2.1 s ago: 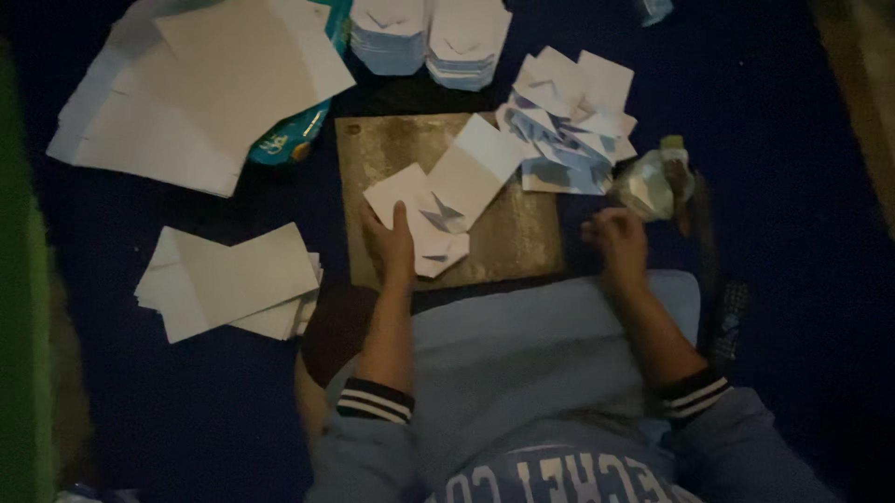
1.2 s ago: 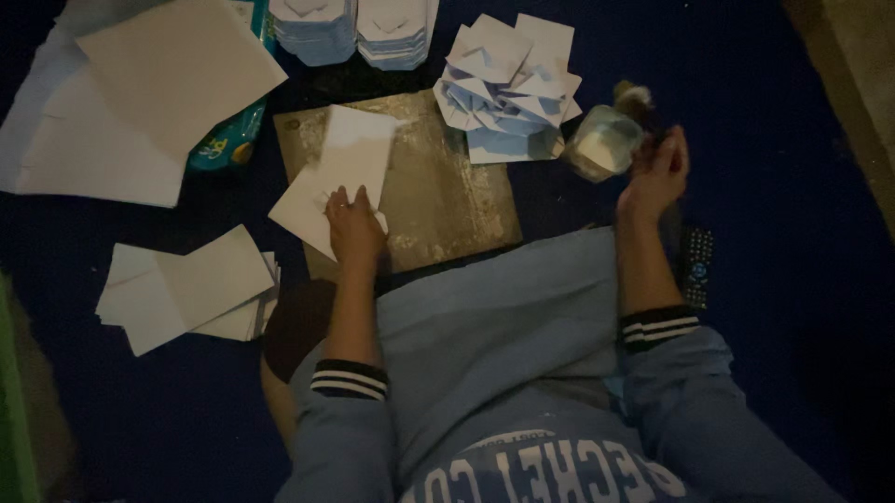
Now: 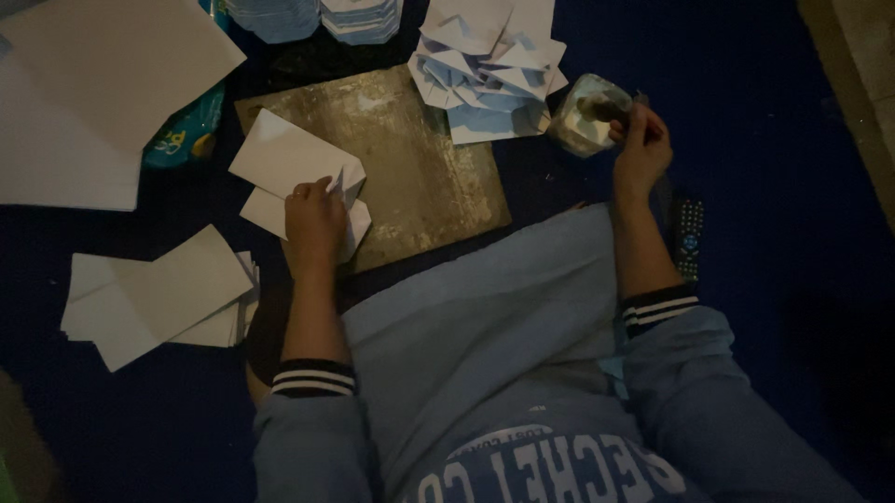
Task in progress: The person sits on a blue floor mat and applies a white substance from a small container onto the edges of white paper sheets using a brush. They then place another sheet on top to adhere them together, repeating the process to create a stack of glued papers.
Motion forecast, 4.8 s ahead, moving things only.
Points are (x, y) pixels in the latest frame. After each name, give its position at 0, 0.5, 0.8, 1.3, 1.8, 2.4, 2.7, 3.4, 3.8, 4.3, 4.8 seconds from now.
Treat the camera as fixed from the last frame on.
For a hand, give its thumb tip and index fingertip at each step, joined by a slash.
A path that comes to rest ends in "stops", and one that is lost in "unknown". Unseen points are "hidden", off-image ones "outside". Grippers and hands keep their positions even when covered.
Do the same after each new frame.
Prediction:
glue brush: (620, 117) (620, 114) (614, 132) (457, 185) (455, 184) (471, 168) (465, 163) (468, 163) (470, 162) (477, 162) (469, 162)
folded white paper bag: (296, 162) (340, 159) (369, 167) (371, 163) (370, 164) (367, 166) (366, 163) (372, 168) (373, 167) (375, 170) hidden
folded white paper bag: (271, 214) (271, 214) (271, 214) (271, 214) (271, 214) (271, 214) (271, 214) (271, 214) (271, 214) (285, 200) (344, 175)
left hand: (334, 195)/(329, 180) (364, 190)/(358, 165) (405, 199)/(406, 182) (416, 212)/(400, 184) (416, 215)/(401, 185) (414, 212)/(407, 190) (412, 217)/(410, 194) (435, 236)/(418, 204) (437, 228)/(418, 203) (352, 230)/(344, 209) (395, 198)/(395, 179)
right hand: (640, 110)/(638, 106) (653, 112)/(648, 106) (670, 135)/(648, 132) (500, 166)/(485, 174) (491, 173)/(485, 177) (523, 159)/(510, 159) stops

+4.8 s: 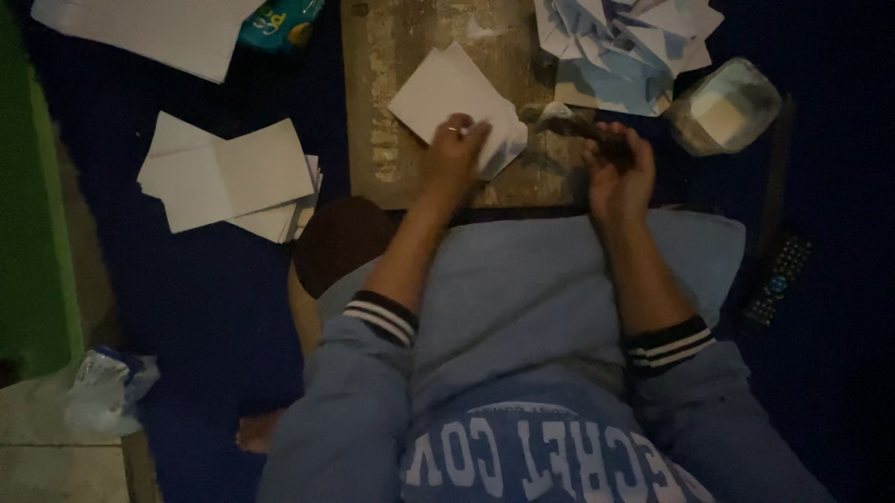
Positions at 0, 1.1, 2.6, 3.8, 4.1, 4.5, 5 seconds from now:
glue brush: (576, 127) (574, 132) (679, 96) (656, 141) (646, 145) (650, 134) (596, 145)
folded white paper bag: (450, 106) (456, 102) (450, 96) (454, 85) (454, 85) (454, 85) hidden
folded white paper bag: hidden hidden hidden outside outside (474, 71) (464, 104)
left hand: (479, 144)/(485, 125) (494, 165)/(491, 128) (484, 155)/(476, 140) outside outside (467, 123)/(472, 106) (505, 164)/(496, 132)
right hand: (636, 132)/(616, 132) (636, 135)/(621, 132) (746, 105)/(722, 102) (717, 98)/(693, 119) (708, 104)/(688, 124) (715, 101)/(694, 116) (655, 135)/(634, 142)

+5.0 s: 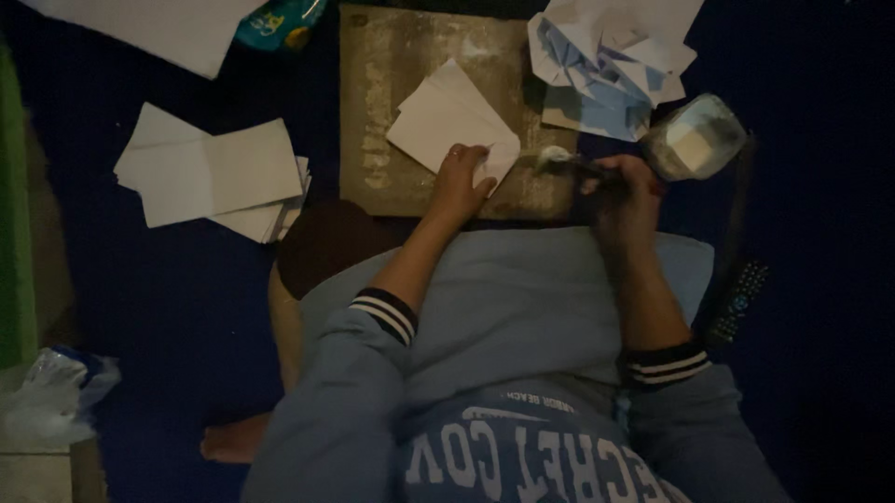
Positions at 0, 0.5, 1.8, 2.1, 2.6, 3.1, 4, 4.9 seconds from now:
glue brush: (578, 168) (527, 173) (589, 140) (607, 138) (678, 126) (659, 126) (642, 138) (632, 148)
folded white paper bag: (456, 122) (460, 119) (456, 114) (455, 115) (455, 115) (454, 107) (456, 114) (444, 97)
left hand: (492, 181)/(485, 151) (491, 185)/(485, 148) (498, 196)/(492, 181) (503, 200)/(493, 165) (503, 192)/(495, 168) (490, 159)/(481, 151) (487, 175)/(485, 160) (587, 32)/(592, 15)
right hand: (631, 162)/(612, 167) (554, 173)/(545, 174) (646, 143)/(626, 145) (662, 146)/(640, 145) (738, 143)/(716, 139) (721, 132)/(699, 136) (694, 133)/(680, 134) (685, 135)/(667, 141)

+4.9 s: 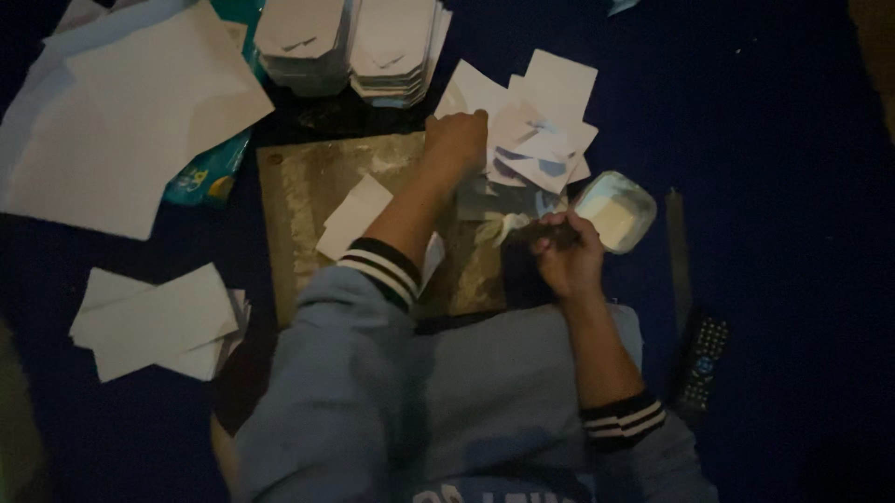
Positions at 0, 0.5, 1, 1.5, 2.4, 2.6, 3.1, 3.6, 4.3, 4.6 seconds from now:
glue brush: (534, 232) (534, 227) (536, 225) (467, 256) (424, 273) (436, 262) (493, 238) (528, 204) (609, 175) (605, 172)
folded white paper bag: (471, 101) (370, 238) (368, 234) (383, 226) (381, 221) (380, 221) (383, 223) (376, 203) stops
left hand: (473, 146)/(476, 131) (417, 244)/(410, 222) (418, 263)/(399, 246) (423, 270)/(409, 253) (420, 274)/(406, 247) (422, 270)/(403, 244) (420, 268)/(417, 254) (428, 265)/(410, 249) (426, 267)/(408, 238) (427, 264)/(411, 239)
right hand: (576, 215)/(562, 222) (581, 212)/(570, 215) (576, 212)/(562, 217) (521, 244)/(506, 249) (455, 266)/(453, 270) (474, 257)/(469, 264) (539, 230)/(531, 234) (579, 197)/(564, 201) (666, 186)/(641, 175) (662, 198)/(646, 176)

